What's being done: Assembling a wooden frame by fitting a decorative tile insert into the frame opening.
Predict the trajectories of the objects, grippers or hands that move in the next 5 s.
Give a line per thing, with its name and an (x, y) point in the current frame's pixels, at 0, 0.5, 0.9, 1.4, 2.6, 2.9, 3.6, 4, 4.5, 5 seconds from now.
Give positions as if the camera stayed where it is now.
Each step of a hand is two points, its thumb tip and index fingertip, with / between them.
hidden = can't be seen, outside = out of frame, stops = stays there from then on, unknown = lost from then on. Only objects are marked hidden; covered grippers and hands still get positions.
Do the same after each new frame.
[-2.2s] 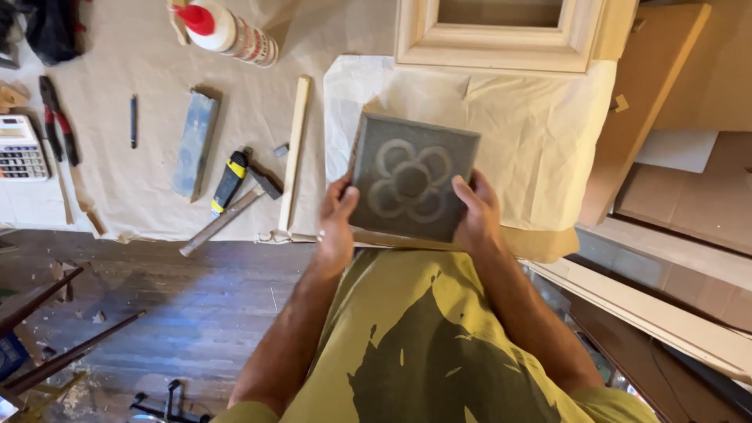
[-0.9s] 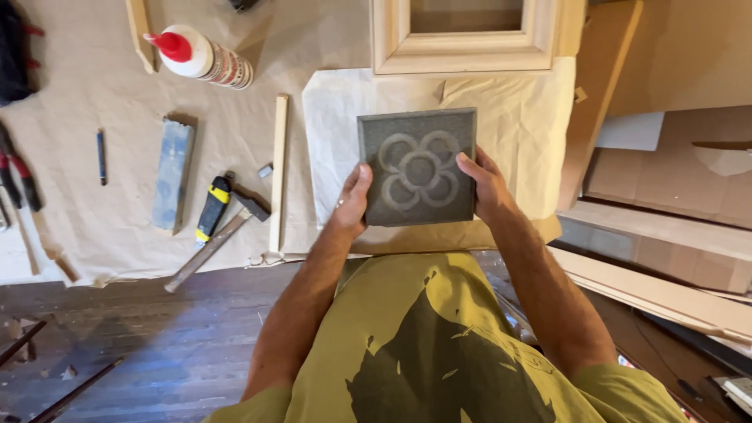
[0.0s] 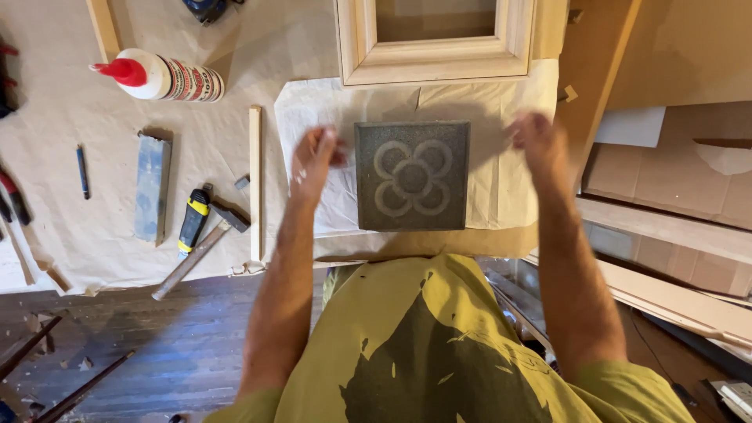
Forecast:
square light wooden frame: (436, 14) (431, 21) (441, 27) (416, 174) (413, 174) (413, 172) (415, 171) (409, 171) (412, 170) (418, 169)
left hand: (334, 129)/(335, 129) (340, 14)/(348, 31) (337, 25)/(331, 29) (342, 214)/(327, 185) (344, 207)/(330, 188) (342, 204)/(329, 186) (345, 203)/(328, 184) (343, 203)/(326, 185) (344, 200)/(328, 185) (345, 197)/(325, 179)
right hand: (513, 113)/(517, 113) (517, 18)/(515, 18) (532, 24)/(538, 17) (492, 216)/(498, 196) (479, 205)/(485, 193) (482, 202)/(486, 194) (483, 206)/(487, 193) (475, 203)/(481, 187) (473, 202)/(486, 177) (484, 185)/(490, 177)

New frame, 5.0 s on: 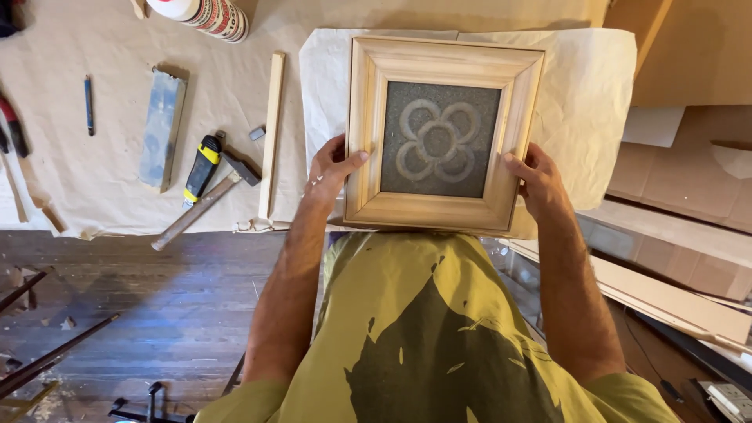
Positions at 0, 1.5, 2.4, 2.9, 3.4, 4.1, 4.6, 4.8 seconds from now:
square light wooden frame: (439, 137) (440, 135) (426, 166) (426, 172) (431, 149) (415, 134) (425, 141) (428, 139)
left hand: (365, 156)/(344, 139) (360, 153)/(347, 143) (356, 180)/(339, 159) (356, 188)/(346, 168) (329, 165)/(358, 157) (342, 158)/(345, 151) (370, 171)/(346, 156) (364, 174)/(344, 159)
right hand: (506, 158)/(511, 153) (510, 158)/(500, 158) (492, 188)/(499, 177) (499, 189)/(495, 172) (544, 166)/(494, 167) (522, 126)/(489, 133) (517, 154)/(491, 162) (504, 189)/(499, 181)

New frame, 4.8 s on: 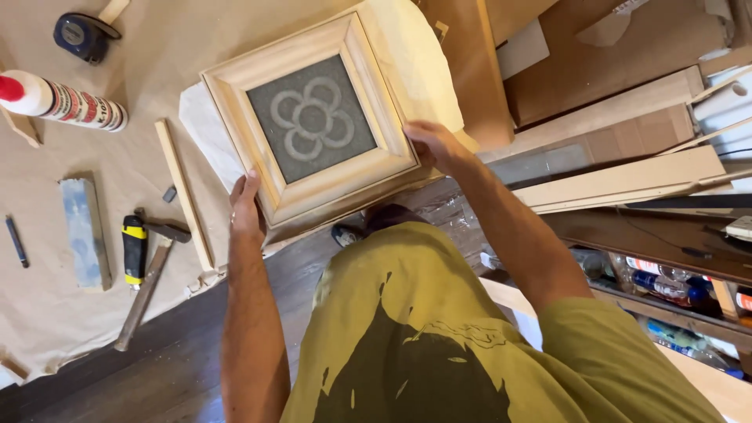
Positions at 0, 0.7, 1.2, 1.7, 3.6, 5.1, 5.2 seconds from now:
right hand: (406, 131)/(403, 131) (405, 150)/(410, 133) (393, 100)/(396, 98) (384, 102)/(388, 103) unknown

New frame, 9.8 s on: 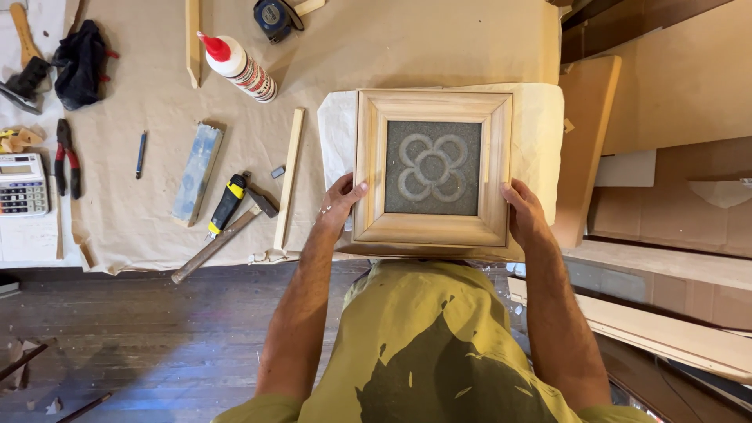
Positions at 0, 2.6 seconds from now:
square light wooden frame: (432, 167) (423, 204)
left hand: (369, 182)/(357, 173) (380, 186)/(403, 116)
right hand: (505, 186)/(501, 182) (388, 285)/(411, 217)

